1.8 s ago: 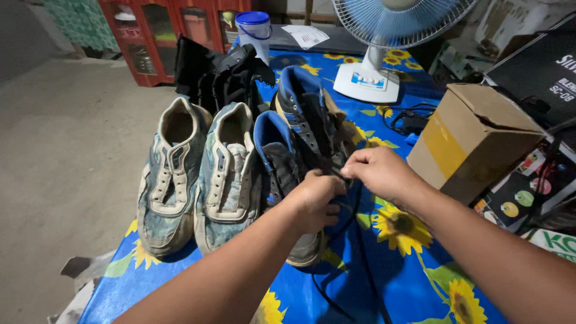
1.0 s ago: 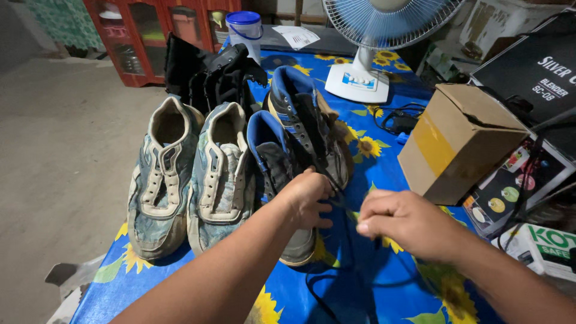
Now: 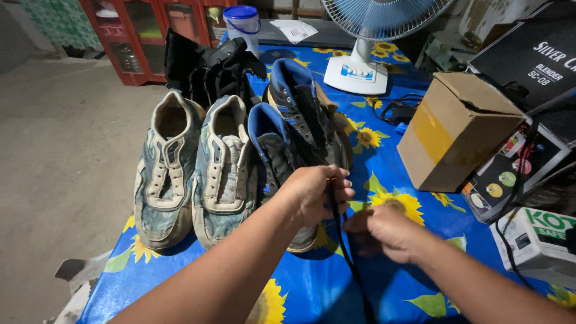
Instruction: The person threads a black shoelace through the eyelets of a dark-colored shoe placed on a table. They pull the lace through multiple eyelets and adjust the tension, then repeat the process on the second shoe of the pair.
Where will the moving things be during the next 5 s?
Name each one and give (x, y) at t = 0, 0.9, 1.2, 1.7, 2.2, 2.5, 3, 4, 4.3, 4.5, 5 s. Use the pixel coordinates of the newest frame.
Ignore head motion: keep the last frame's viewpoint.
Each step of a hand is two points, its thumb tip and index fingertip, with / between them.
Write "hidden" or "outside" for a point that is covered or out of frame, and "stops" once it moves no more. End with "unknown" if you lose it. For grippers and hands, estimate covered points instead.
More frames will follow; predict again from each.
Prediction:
black shoelace: (338, 221) (343, 238) (342, 240) (341, 239) (336, 235) (333, 231) (350, 257) (367, 251) (366, 254) (362, 258) (367, 255)
left hand: (337, 170)/(345, 175) (343, 177)/(353, 190) (343, 179)/(354, 191) (343, 186)/(349, 199) (337, 190)/(343, 201) (334, 195)/(341, 204) (358, 228)/(364, 239) (361, 238)/(350, 248) (358, 230)/(341, 229) (357, 232)/(348, 232) (353, 225)/(341, 243)
right hand: (348, 226)/(353, 228) (390, 173)/(386, 177) (389, 174)/(383, 179) (365, 188)/(371, 166) (331, 173)/(331, 181) (332, 173)/(333, 177) (333, 174)/(336, 176) (356, 191)/(353, 201) (354, 198)/(352, 207) (349, 205)/(352, 215) (358, 197)/(358, 206)

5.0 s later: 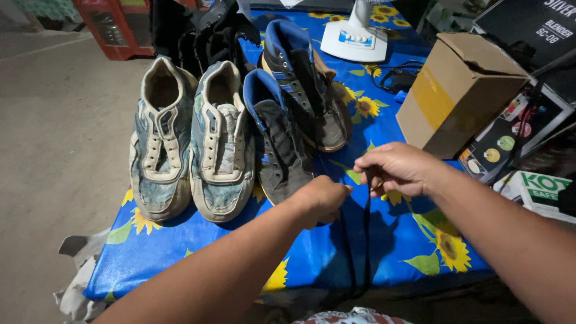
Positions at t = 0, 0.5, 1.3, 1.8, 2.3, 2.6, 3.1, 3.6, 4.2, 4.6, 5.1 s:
black shoelace: (367, 216) (380, 211) (348, 215) (345, 212) (349, 210) (370, 206) (410, 210) (433, 205) (426, 197) (423, 183) (385, 116)
left hand: (354, 188)/(341, 206) (350, 179)/(349, 191) (346, 183)/(349, 191) (345, 189)/(350, 196) (351, 195)/(354, 204) (373, 200)/(360, 207) (374, 131)/(391, 162) (383, 119)/(407, 162) (385, 126)/(409, 152) (362, 113)/(384, 148) (306, 81)/(330, 86)
right hand: (359, 159)/(358, 169) (368, 149)/(365, 159) (356, 149)/(351, 150) (348, 148)/(348, 144) (345, 146)/(346, 161) (350, 149)/(346, 161) (393, 156)/(388, 175) (414, 149)/(412, 165) (398, 139)/(399, 155) (396, 127)/(397, 143) (429, 117)/(426, 137)

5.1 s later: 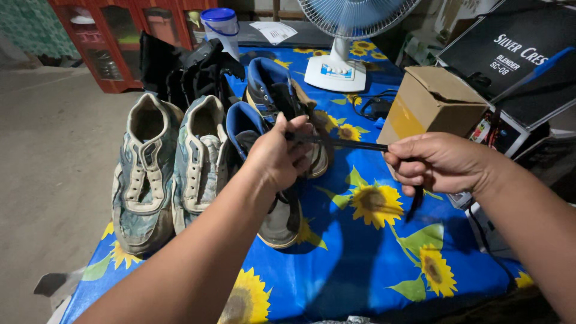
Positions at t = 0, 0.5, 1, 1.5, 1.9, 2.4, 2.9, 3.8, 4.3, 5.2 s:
black shoelace: (356, 145) (357, 145) (388, 177) (403, 249) (299, 221) (287, 188) (292, 194) (325, 130) (337, 155) (331, 134)
left hand: (283, 116)/(306, 119) (277, 102)/(302, 107) (334, 149)/(351, 168) (373, 268)/(336, 264) (293, 189)/(282, 192) (276, 156)/(276, 158) (310, 159)/(311, 140) (332, 145)/(318, 139) (321, 160)/(308, 147) (339, 140)/(330, 135)
right hand: (394, 145)/(393, 163) (398, 150)/(399, 166) (408, 173)/(416, 189) (354, 179)/(357, 186) (318, 158)/(316, 167) (292, 150)/(292, 156) (326, 148)/(327, 152) (331, 129)/(338, 139) (345, 131)/(342, 136) (339, 133)/(341, 137)

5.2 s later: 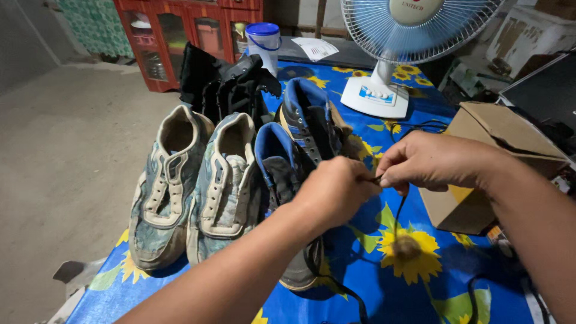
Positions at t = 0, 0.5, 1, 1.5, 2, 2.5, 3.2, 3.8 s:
black shoelace: (373, 181) (373, 181) (354, 187) (317, 250) (312, 244) (309, 238) (316, 233) (316, 234)
left hand: (382, 192)/(372, 181) (377, 195)/(368, 183) (341, 204)/(330, 198) (364, 177)/(359, 175) (357, 164)/(352, 163) (331, 149)/(326, 150) (340, 153)/(339, 154) (335, 153)/(337, 154)
right hand: (383, 181)/(383, 184) (380, 181)/(381, 186) (391, 172)/(403, 180) (376, 169)/(377, 173) (363, 163)/(366, 167) (354, 160)/(359, 157) (347, 154)/(351, 156) (349, 153)/(354, 155)

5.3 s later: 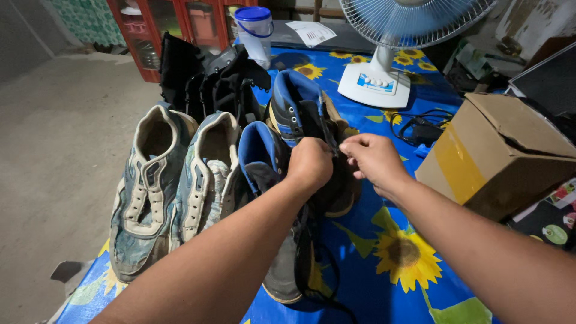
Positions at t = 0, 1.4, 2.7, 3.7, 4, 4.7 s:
black shoelace: (315, 243) (333, 177) (370, 193) (362, 207) (361, 205) (358, 212)
left hand: (329, 153)/(329, 152) (325, 174)/(316, 158) (324, 169)/(317, 173) (321, 159)/(328, 161) (321, 166)/(321, 164) (311, 167)/(314, 155)
right hand: (344, 146)/(343, 148) (342, 161)/(345, 155) (351, 145)/(351, 148) (344, 159)/(344, 150) (357, 146)/(356, 154) (363, 156)/(363, 142)

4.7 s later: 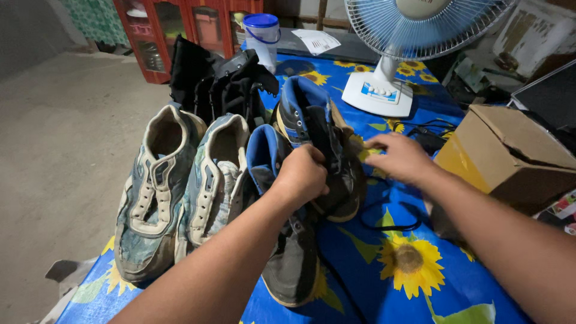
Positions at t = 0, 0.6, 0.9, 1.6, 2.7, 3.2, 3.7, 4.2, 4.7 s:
black shoelace: (364, 216) (366, 217) (370, 206) (367, 211) (371, 205) (376, 234) (376, 234) (376, 234) (366, 217)
dark high-top shoe with blue lining: (322, 146) (320, 145) (319, 146) (320, 146) (331, 158) (329, 158) (332, 163) (328, 162) (327, 168)
left hand: (319, 170)/(322, 159) (321, 169)/(317, 155) (320, 177)/(314, 155) (327, 178)/(330, 165) (319, 161)/(315, 125) (321, 168)/(319, 141) (323, 172)/(333, 127) (313, 157)/(312, 125) (309, 161)/(320, 140)
right hand: (369, 161)/(369, 147) (351, 150)/(351, 158) (367, 146)/(372, 151) (347, 160)/(347, 155) (356, 162)/(357, 167) (345, 166)/(354, 165) (345, 176)/(359, 171) (344, 178)/(353, 175) (349, 180)/(354, 185)

